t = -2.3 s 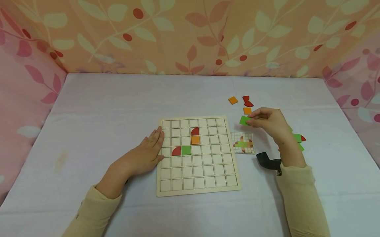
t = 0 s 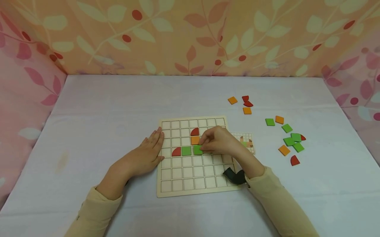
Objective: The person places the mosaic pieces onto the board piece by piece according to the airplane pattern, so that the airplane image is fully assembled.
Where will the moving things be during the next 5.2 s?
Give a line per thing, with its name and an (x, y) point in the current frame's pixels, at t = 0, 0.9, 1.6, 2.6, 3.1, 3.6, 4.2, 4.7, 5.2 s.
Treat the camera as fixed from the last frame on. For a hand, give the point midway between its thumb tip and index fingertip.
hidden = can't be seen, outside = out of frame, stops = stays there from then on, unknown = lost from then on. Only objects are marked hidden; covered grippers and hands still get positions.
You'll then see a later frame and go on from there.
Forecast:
green square tile: (270, 122) (270, 122) (270, 122) (269, 122) (270, 122) (269, 123) (267, 125) (261, 123) (250, 125)
right hand: (200, 149) (199, 148) (222, 139) (269, 121) (273, 120) (271, 122) (271, 124) (264, 122) (254, 123)

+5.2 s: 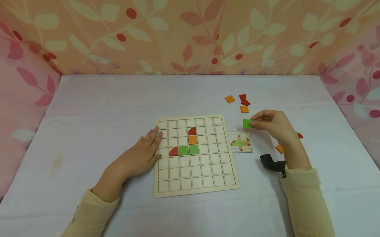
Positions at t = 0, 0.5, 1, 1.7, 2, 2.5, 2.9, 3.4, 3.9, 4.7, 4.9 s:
green square tile: (248, 124) (228, 133) (213, 145) (204, 148) stops
right hand: (251, 122) (231, 132) (216, 143) (207, 147) (207, 147) (208, 146) (219, 141) (251, 132) (273, 129) (277, 116) (277, 116)

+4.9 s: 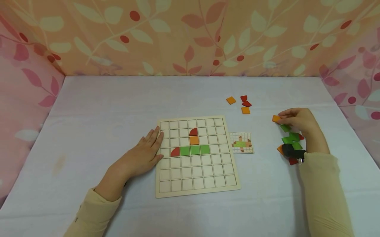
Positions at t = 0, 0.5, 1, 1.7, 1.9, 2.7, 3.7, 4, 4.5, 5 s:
orange square tile: (277, 119) (276, 120) (269, 120) (248, 125) (243, 127) (223, 141) (215, 149) stops
right hand: (278, 117) (277, 119) (270, 119) (250, 123) (245, 126) (224, 141) (217, 147) (217, 147) (227, 138) (246, 120)

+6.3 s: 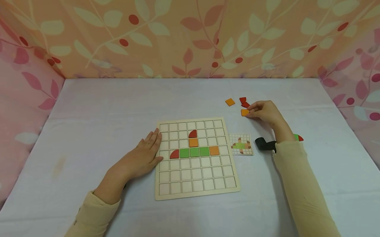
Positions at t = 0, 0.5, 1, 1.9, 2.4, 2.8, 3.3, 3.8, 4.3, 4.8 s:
orange square tile: (245, 113) (246, 114) (248, 115) (234, 134) (226, 146) (224, 149) stops
right hand: (247, 112) (249, 112) (252, 114) (237, 132) (228, 144) (226, 148) (227, 148) (235, 141) (267, 139) (294, 155)

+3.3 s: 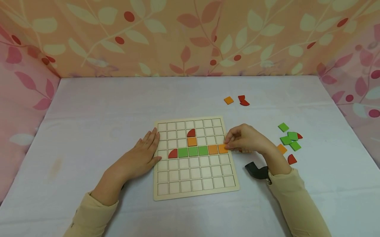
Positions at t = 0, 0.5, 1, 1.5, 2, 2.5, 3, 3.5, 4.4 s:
red quarter-circle tile: (292, 160) (292, 160) (292, 160) (292, 160) (291, 161) (291, 162) (287, 157) (271, 148) (227, 138)
right hand: (226, 147) (234, 140) (266, 137) (293, 154) (293, 158) (293, 161) (288, 157) (274, 147) (228, 137)

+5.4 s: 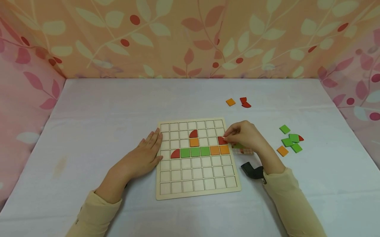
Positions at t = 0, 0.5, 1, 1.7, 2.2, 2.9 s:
right hand: (225, 139) (260, 139) (288, 146) (287, 149) (281, 147) (251, 107)

